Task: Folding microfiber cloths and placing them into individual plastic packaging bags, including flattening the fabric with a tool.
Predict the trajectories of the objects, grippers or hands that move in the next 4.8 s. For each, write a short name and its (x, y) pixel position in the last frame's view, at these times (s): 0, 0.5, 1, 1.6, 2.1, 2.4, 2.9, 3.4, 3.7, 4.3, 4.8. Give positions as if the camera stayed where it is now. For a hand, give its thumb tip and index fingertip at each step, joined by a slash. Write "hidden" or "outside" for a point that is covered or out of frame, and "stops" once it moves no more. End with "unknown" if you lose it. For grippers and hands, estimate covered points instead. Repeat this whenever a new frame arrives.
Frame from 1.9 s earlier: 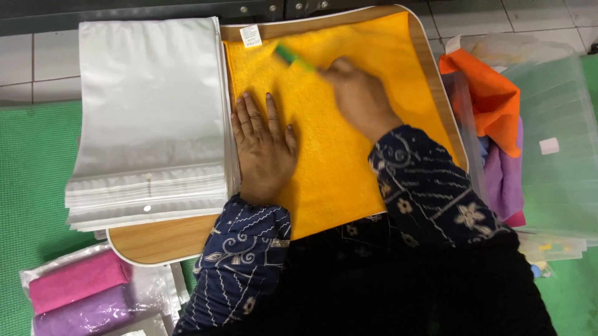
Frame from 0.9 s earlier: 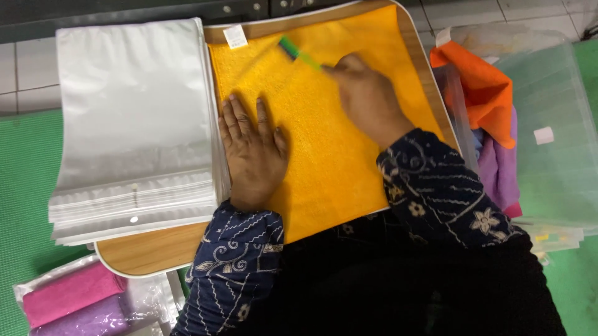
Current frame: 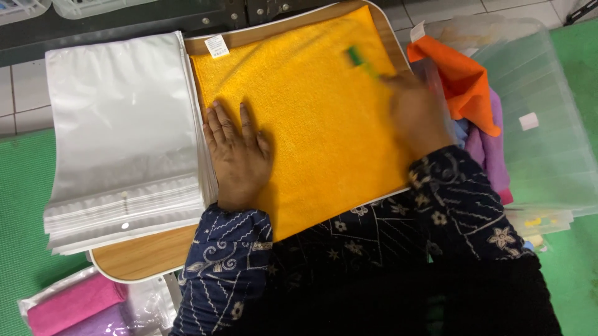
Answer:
green toothbrush: (372, 72) (323, 132) (327, 154) (348, 146) (431, 118) (293, 162) (375, 113) (409, 98) (287, 141) (329, 147) (422, 135)
left hand: (261, 134)/(243, 102) (285, 163)/(255, 131) (279, 161)/(254, 130) (270, 162)/(249, 130) (272, 159)/(247, 131) (266, 162)/(245, 132) (267, 161)/(243, 130) (266, 162)/(244, 131) (266, 163)/(246, 131) (267, 162)/(248, 130) (275, 162)/(260, 130)
right hand: (390, 94)/(382, 87) (346, 152)/(337, 141) (354, 181)/(343, 172) (373, 182)/(361, 166) (443, 142)/(438, 128) (321, 185)/(311, 175) (393, 148)/(383, 126) (425, 126)/(415, 108) (330, 163)/(312, 144) (368, 177)/(351, 158) (441, 173)/(432, 151)

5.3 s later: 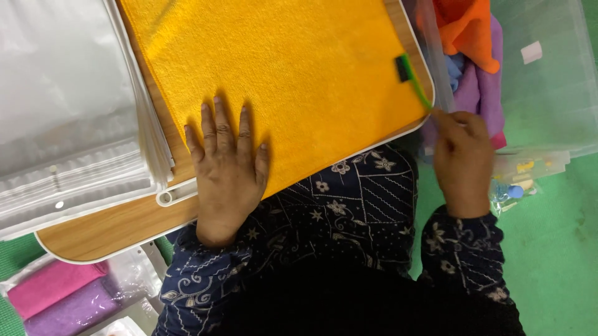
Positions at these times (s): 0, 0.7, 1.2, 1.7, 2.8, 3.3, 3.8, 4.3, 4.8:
yellow microfiber cloth: (271, 73) (271, 73) (271, 73) (276, 69) (281, 78) (275, 27) outside (279, 39) (272, 40)
green toothbrush: (419, 91) (421, 116) (446, 98) (382, 85) outside outside outside (477, 22) (397, 61)
left hand: (269, 139)/(248, 98) (273, 140)/(256, 100) (284, 167)/(270, 129) (255, 210)/(244, 199) (126, 1)/outside outside outside (215, 175)/(218, 169) (233, 177)/(220, 161)
right hand: (446, 129)/(435, 110) (446, 157)/(437, 138) (456, 137)/(460, 109) (410, 112)/(408, 101) outside unknown

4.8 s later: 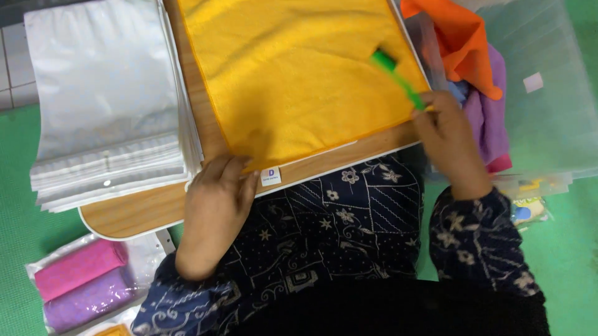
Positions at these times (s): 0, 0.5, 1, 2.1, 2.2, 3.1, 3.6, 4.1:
yellow microfiber cloth: (299, 63) (303, 67) (303, 67) (303, 67) (303, 67) (303, 67) (308, 67) (304, 92)
green toothbrush: (405, 84) (308, 138) (353, 124) (308, 142) (294, 144) (401, 86) (369, 112) (381, 124)
left hand: (260, 171)/(250, 157) (248, 147)/(238, 111) (246, 148)/(235, 116) (249, 141)/(237, 101) (251, 135)/(237, 100) (252, 137)/(234, 101) (258, 173)/(253, 160) (261, 203)/(257, 190)
right hand: (415, 114)/(415, 101) (333, 160)/(319, 146) (374, 148)/(369, 147) (333, 169)/(318, 152) (327, 171)/(304, 150) (407, 122)/(403, 98) (391, 124)/(385, 117) (404, 143)/(398, 128)

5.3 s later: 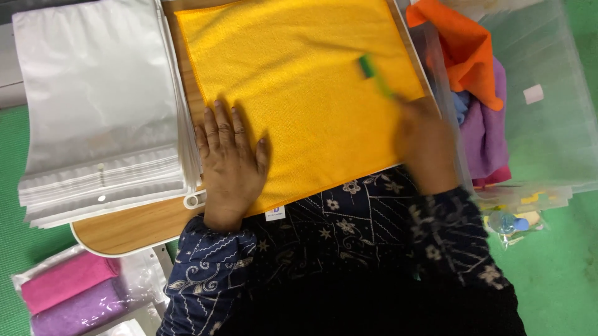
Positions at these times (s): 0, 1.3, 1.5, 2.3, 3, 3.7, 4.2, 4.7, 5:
green toothbrush: (383, 87) (297, 12) (249, 79) (252, 79) (362, 8) (417, 48) (430, 94) (359, 104) (402, 74)
left hand: (265, 137)/(236, 103) (260, 134)/(229, 100) (258, 133)/(229, 101) (258, 130)/(232, 96) (263, 134)/(240, 99) (264, 138)/(245, 104) (279, 139)/(253, 108) stops
right hand: (400, 120)/(393, 108) (335, 34)/(308, 20) (290, 71)/(268, 66) (302, 75)/(274, 68) (382, 36)/(371, 19) (422, 86)/(416, 65) (438, 130)/(435, 110) (384, 136)/(373, 122) (416, 118)/(405, 98)

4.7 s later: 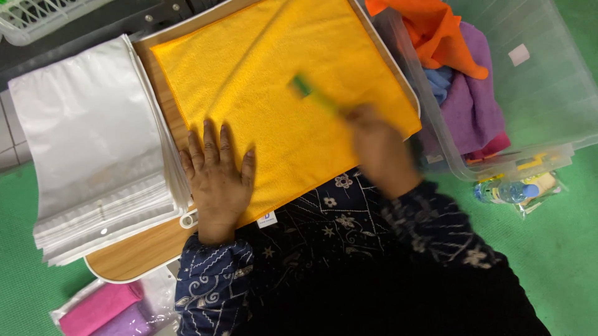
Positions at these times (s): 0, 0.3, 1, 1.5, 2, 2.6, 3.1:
green toothbrush: (326, 102) (361, 66) (309, 74) (374, 36) (358, 62) (381, 75) (328, 95)
right hand: (355, 129)/(344, 116) (383, 106)/(369, 88) (342, 98)/(330, 73) (381, 62)/(371, 46) (387, 90)/(371, 71) (404, 103)/(396, 85) (371, 118)/(351, 99)

